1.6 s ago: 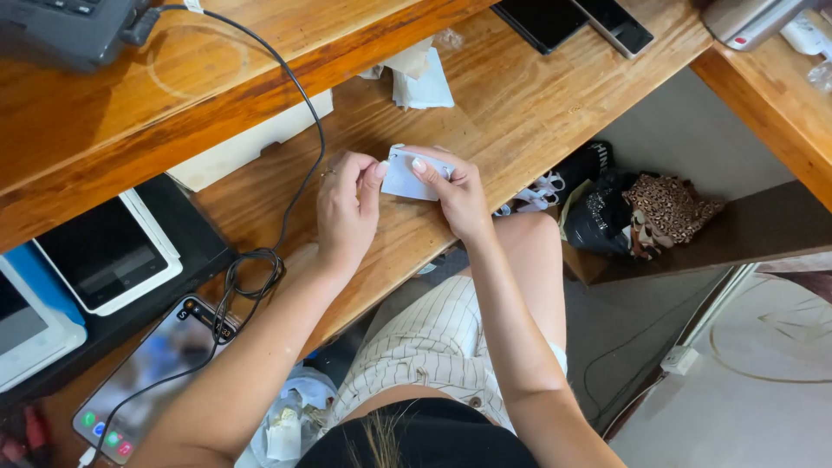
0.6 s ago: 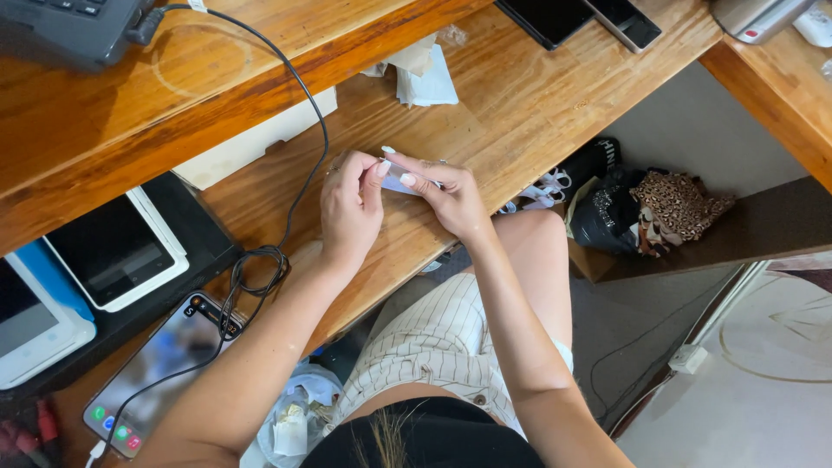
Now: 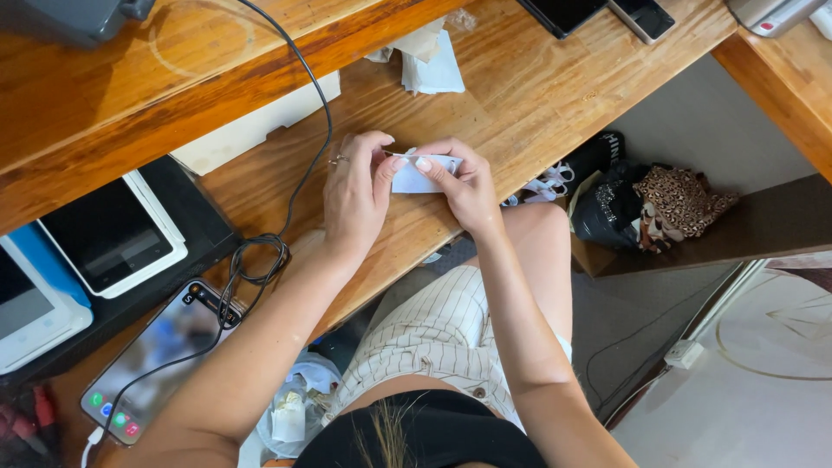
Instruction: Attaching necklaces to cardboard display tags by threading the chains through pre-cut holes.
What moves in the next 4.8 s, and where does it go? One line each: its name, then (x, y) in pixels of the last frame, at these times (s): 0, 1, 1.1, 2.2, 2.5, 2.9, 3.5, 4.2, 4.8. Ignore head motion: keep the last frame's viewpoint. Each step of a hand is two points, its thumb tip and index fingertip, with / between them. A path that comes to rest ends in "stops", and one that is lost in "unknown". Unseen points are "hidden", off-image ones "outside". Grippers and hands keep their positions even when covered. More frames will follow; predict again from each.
white cardboard display tag: (421, 174) (408, 180) (409, 180) (367, 146) (378, 150) (395, 164) (380, 158) (399, 174) (398, 173)
thin silver necklace chain: (400, 155) (417, 146) (420, 144) (399, 151) (413, 148) (415, 141) (416, 160) (433, 160) (428, 165)
left hand: (401, 152)/(390, 142) (425, 165)/(411, 155) (427, 174)/(412, 158) (378, 124)/(377, 118) (394, 141)/(394, 126) (418, 157)/(420, 141) (405, 150)/(402, 126) (412, 164)/(402, 158) (413, 162)/(402, 161)
right hand: (415, 159)/(414, 149) (418, 154)/(409, 146) (419, 155)/(410, 143) (402, 163)/(414, 167) (416, 149)/(439, 139) (412, 158)/(416, 155) (427, 143)/(422, 126) (441, 139)/(429, 145) (429, 147)/(421, 145)

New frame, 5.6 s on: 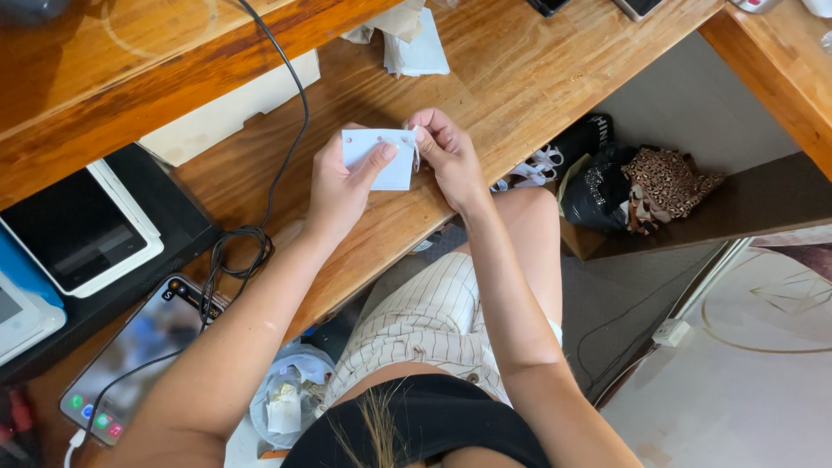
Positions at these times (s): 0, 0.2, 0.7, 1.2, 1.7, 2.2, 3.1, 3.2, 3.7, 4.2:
white cardboard display tag: (380, 157) (383, 159) (377, 159) (376, 159) (362, 147) (351, 116) (360, 134) (358, 129) (383, 133) (391, 141)
thin silver necklace chain: (416, 151) (413, 141) (408, 175) (407, 183) (410, 187) (414, 138) (410, 157) (406, 153) (413, 151) (422, 153)
left hand: (395, 146)/(383, 145) (398, 147)/(386, 147) (393, 143)/(377, 144) (394, 145)/(379, 148) (369, 125)/(363, 133) (364, 123)/(348, 112) (374, 135)/(362, 130) (371, 131)/(364, 127) (390, 146)/(387, 131) (392, 150)/(398, 118)
right hand: (411, 126)/(406, 128) (414, 127)/(408, 129) (404, 135)/(401, 136) (393, 141)/(384, 137) (406, 131)/(390, 122) (395, 199)/(400, 182) (421, 121)/(417, 112) (418, 116)/(413, 101) (416, 120)/(420, 113) (425, 117)/(424, 119)

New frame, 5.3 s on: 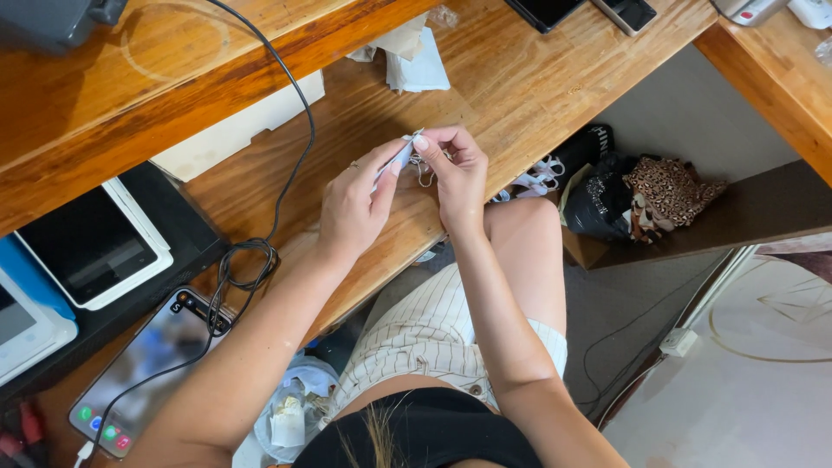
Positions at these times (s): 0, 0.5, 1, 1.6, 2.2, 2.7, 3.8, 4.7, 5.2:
white cardboard display tag: (398, 159) (391, 181) (402, 207) (397, 195) (391, 204) (404, 177) (421, 164) (433, 158) (421, 166)
thin silver necklace chain: (421, 166) (423, 177) (411, 151) (431, 145) (397, 157) (375, 149) (376, 136) (389, 146) (385, 144)
left hand: (393, 166)/(406, 142) (313, 135)/(365, 126) (389, 160)/(388, 164) (385, 161)/(385, 171) (378, 156)/(378, 178) (340, 142)/(359, 159) (330, 138)/(345, 148) (381, 149)/(374, 124) (376, 143)/(380, 147)
right hand: (414, 136)/(422, 132) (410, 146)/(406, 150) (394, 164)/(396, 176) (390, 168)/(393, 177) (395, 155)/(392, 158) (431, 134)/(426, 136) (453, 125)/(445, 129) (468, 123)/(457, 129) (456, 125)/(447, 131)

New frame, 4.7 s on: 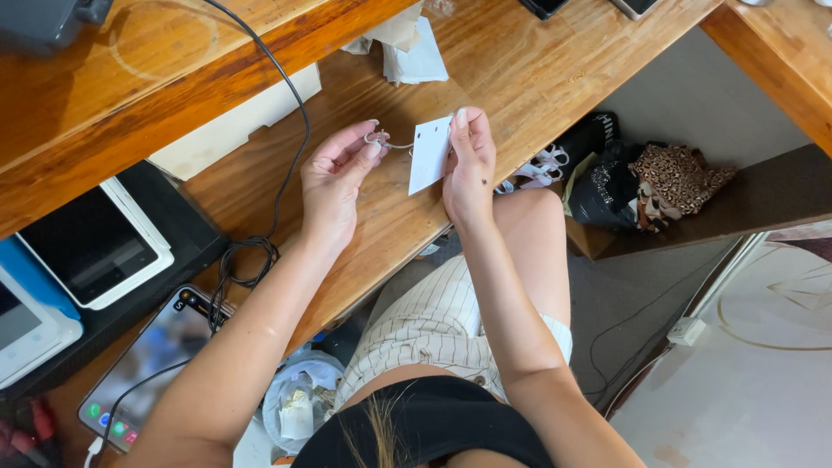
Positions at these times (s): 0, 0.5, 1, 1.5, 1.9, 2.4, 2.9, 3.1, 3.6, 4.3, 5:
white cardboard display tag: (430, 153) (419, 162) (415, 165) (409, 162) (400, 182) (402, 187) (399, 205) (392, 199) (386, 175) stops
thin silver necklace chain: (386, 142) (381, 140) (384, 152) (379, 149) (383, 155) (391, 159) (390, 158) (387, 158) (429, 146) (416, 187) (396, 193)
left hand: (378, 145)/(370, 120) (372, 139)/(376, 144) (385, 147)/(384, 155) (384, 146)/(384, 154) (381, 149)/(379, 152) (392, 160)/(390, 157) (400, 172)/(381, 192) (386, 169)/(387, 183) (356, 163)/(352, 183) (404, 168)/(406, 140) (373, 147)/(367, 149)
right hand: (466, 116)/(455, 122) (454, 119)/(445, 125) (441, 120)/(435, 126) (435, 119)/(429, 123) (394, 145)/(397, 148) (404, 141)/(401, 158) (396, 150)/(407, 166) (392, 153)/(402, 167) (496, 133)/(479, 152) (413, 149)/(419, 160) (402, 135)/(412, 125)

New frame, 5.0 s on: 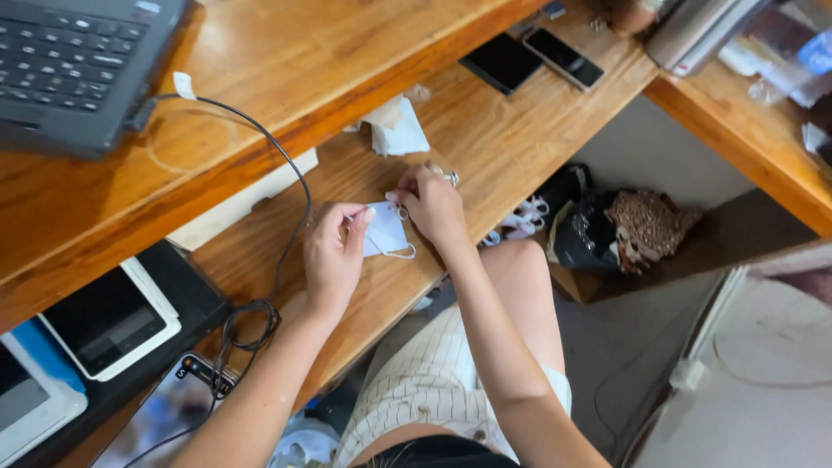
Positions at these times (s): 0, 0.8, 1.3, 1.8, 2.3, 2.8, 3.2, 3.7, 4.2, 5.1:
thin silver necklace chain: (390, 248) (386, 220) (388, 230) (388, 231) (385, 218) (395, 224) (394, 222) (398, 226) (396, 229) (390, 233)
left hand: (369, 210)/(363, 211) (377, 217)/(376, 218) (384, 220)/(382, 222) (386, 224)/(385, 224) (384, 222)/(383, 222) (390, 227)/(393, 225) (391, 229)/(394, 228) (396, 231)/(396, 230) (392, 232)/(388, 232) (383, 222)/(380, 223)
right hand: (393, 196)/(402, 187) (397, 211)/(396, 204) (392, 208)/(392, 201) (388, 208)/(389, 204) (395, 212)/(389, 204) (405, 211)/(392, 204) (403, 210)/(391, 207) (405, 209)/(392, 212) (401, 210)/(390, 206) (392, 209)/(387, 237)

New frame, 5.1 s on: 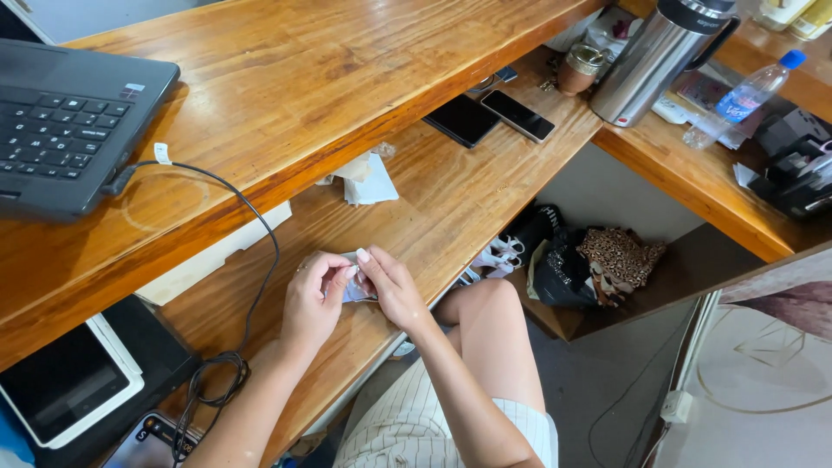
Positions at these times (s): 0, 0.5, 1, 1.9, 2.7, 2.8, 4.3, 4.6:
white cardboard display tag: (354, 279) (354, 279) (354, 279) (354, 279) (358, 275) (358, 275) (434, 178) (418, 185)
thin silver necklace chain: (360, 276) (360, 276) (360, 279) (356, 288) (345, 302) (344, 304) (393, 229) (395, 241)
left hand: (353, 265)/(351, 267) (359, 261)/(357, 257) (363, 269)/(350, 261) (341, 260)/(334, 265) (334, 257)/(337, 263) (334, 257)/(336, 263) (366, 283)/(362, 283) (373, 284)/(368, 277)
right hand: (362, 253)/(358, 279) (362, 250)/(360, 271) (358, 257)/(357, 273) (351, 290)/(354, 302) (349, 310)/(365, 255) (349, 312)/(370, 256) (458, 161)/(457, 169) (456, 174)/(452, 184)

